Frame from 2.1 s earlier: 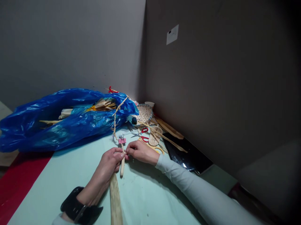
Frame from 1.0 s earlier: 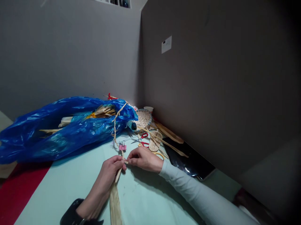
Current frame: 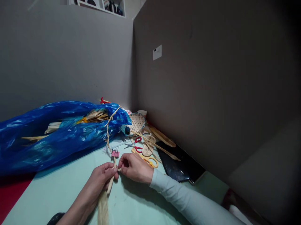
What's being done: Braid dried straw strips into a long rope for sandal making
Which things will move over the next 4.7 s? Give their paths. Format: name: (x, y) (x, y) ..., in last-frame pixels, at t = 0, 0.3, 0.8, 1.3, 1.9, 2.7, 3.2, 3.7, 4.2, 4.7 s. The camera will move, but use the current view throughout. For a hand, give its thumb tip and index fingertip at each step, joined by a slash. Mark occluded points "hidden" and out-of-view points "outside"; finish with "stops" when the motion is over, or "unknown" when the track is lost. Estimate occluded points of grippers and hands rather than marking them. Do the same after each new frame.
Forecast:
long dried straw strip: (163, 149) (163, 149) (163, 149) (163, 149) (163, 149) (163, 149) (163, 149) (163, 149) (163, 149) (148, 139)
right hand: (123, 170)/(118, 169) (122, 169)/(118, 167) (121, 169)/(120, 169) (121, 170)/(118, 166) (123, 170)/(123, 167) (122, 171)/(121, 172) (127, 174)/(124, 174) (122, 172)/(123, 171) (129, 143)/(131, 144) (137, 133)/(135, 132)

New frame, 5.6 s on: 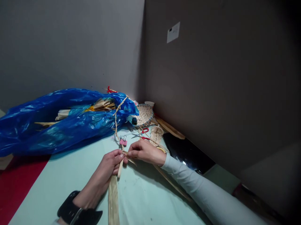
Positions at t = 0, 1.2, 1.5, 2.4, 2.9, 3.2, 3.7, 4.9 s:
long dried straw strip: (163, 173) (155, 182) (155, 181) (158, 186) (156, 184) (158, 186) (158, 187) (161, 187)
left hand: (129, 154)/(126, 159) (129, 155)/(125, 158) (128, 155)/(124, 158) (125, 153)/(123, 161) (119, 161)/(122, 162) (120, 166)/(124, 164) (127, 171)/(134, 166) (132, 154)/(126, 157)
right hand: (128, 154)/(131, 158) (128, 156)/(127, 158) (126, 157)/(125, 159) (130, 156)/(128, 159) (127, 157)/(125, 161) (125, 159)/(124, 161) (124, 158)/(126, 160) (128, 156)/(130, 160)

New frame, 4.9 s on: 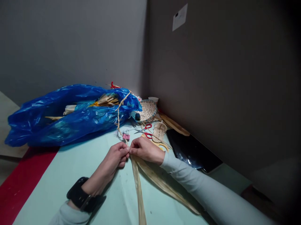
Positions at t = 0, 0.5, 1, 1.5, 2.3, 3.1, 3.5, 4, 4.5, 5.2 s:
long dried straw strip: (160, 182) (154, 182) (152, 187) (150, 193) (148, 174) (151, 175) (151, 176) (156, 192) (121, 190) (122, 191)
left hand: (133, 148)/(127, 151) (130, 152)/(127, 153) (129, 151)/(126, 152) (133, 150)/(128, 151) (130, 153)/(128, 152) (123, 171)/(130, 158) (131, 160)/(126, 151) (135, 170)/(134, 171) (125, 149)/(124, 150) (136, 152)/(132, 155)
right hand: (130, 151)/(132, 154) (132, 150)/(132, 153) (128, 155)/(123, 152) (127, 150)/(129, 149) (130, 152)/(130, 157) (129, 154)/(127, 157) (128, 150)/(127, 153) (129, 150)/(128, 153) (130, 149)/(130, 153) (134, 151)/(134, 149)

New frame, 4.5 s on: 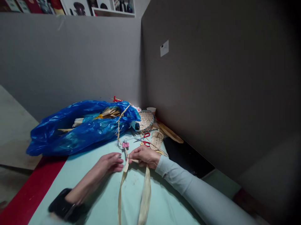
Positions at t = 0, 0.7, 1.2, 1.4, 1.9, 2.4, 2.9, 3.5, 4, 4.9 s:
left hand: (123, 156)/(124, 158) (133, 160)/(130, 163) unknown
right hand: (129, 157)/(128, 160) (132, 159)/(133, 157) (125, 171)/(125, 169) (131, 150)/(132, 151) (127, 162)/(128, 167) (128, 161)/(126, 167) (127, 160)/(127, 165) (130, 162)/(130, 159) (133, 161)/(134, 164) (133, 163)/(133, 166)

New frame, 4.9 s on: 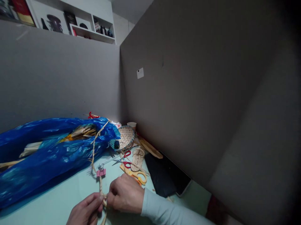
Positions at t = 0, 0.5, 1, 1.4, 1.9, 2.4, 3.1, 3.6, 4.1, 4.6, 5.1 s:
braided straw rope: (101, 183) (101, 183) (101, 184) (101, 184) (100, 185) (101, 184) (100, 185) (100, 185) (98, 186) (97, 188) (98, 189)
thin straw scrap: hidden hidden (143, 144) (127, 152) (107, 166) (136, 125) hidden hidden hidden hidden hidden
wide dried husk: (151, 149) (151, 149) (151, 149) (151, 149) (151, 149) (151, 149) (142, 142) (111, 188) (112, 204) (115, 202) (114, 205)
right hand: (111, 196)/(112, 198) (134, 149)/(135, 152) (149, 146)/(146, 148) (128, 160)/(130, 162) (110, 171)/(115, 171) (143, 124)/(139, 124) (145, 141)/(145, 143) (114, 179)/(114, 174) (106, 197)/(112, 187) (107, 196)/(111, 193) (108, 197)/(111, 194)

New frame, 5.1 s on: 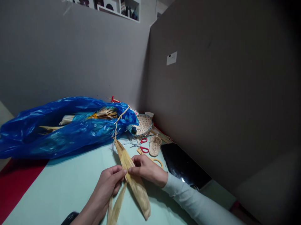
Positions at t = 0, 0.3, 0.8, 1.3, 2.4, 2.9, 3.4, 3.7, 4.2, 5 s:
wide dried husk: (134, 180) (134, 181) (132, 182) (138, 174) (170, 141) stops
narrow husk strip: hidden hidden hidden (126, 172) (133, 193) (162, 190) (144, 204) (153, 206) (156, 211) (159, 215)
left hand: (129, 167)/(123, 177) (129, 167)/(123, 177) (131, 171)/(124, 176) (130, 172)/(125, 177) (129, 171)/(124, 176) (129, 168)/(128, 173) (129, 169)/(127, 172) (129, 171)/(130, 170) (130, 170)/(127, 170) (129, 171)/(127, 170)
right hand: (129, 172)/(130, 170) (128, 173)/(131, 171) (128, 173)/(130, 171) (134, 164)/(135, 160) (120, 159)/(122, 161) (135, 154)/(139, 155) (126, 172)/(127, 175) (128, 173)/(128, 169) (132, 170)/(129, 170) (134, 171)/(129, 172)

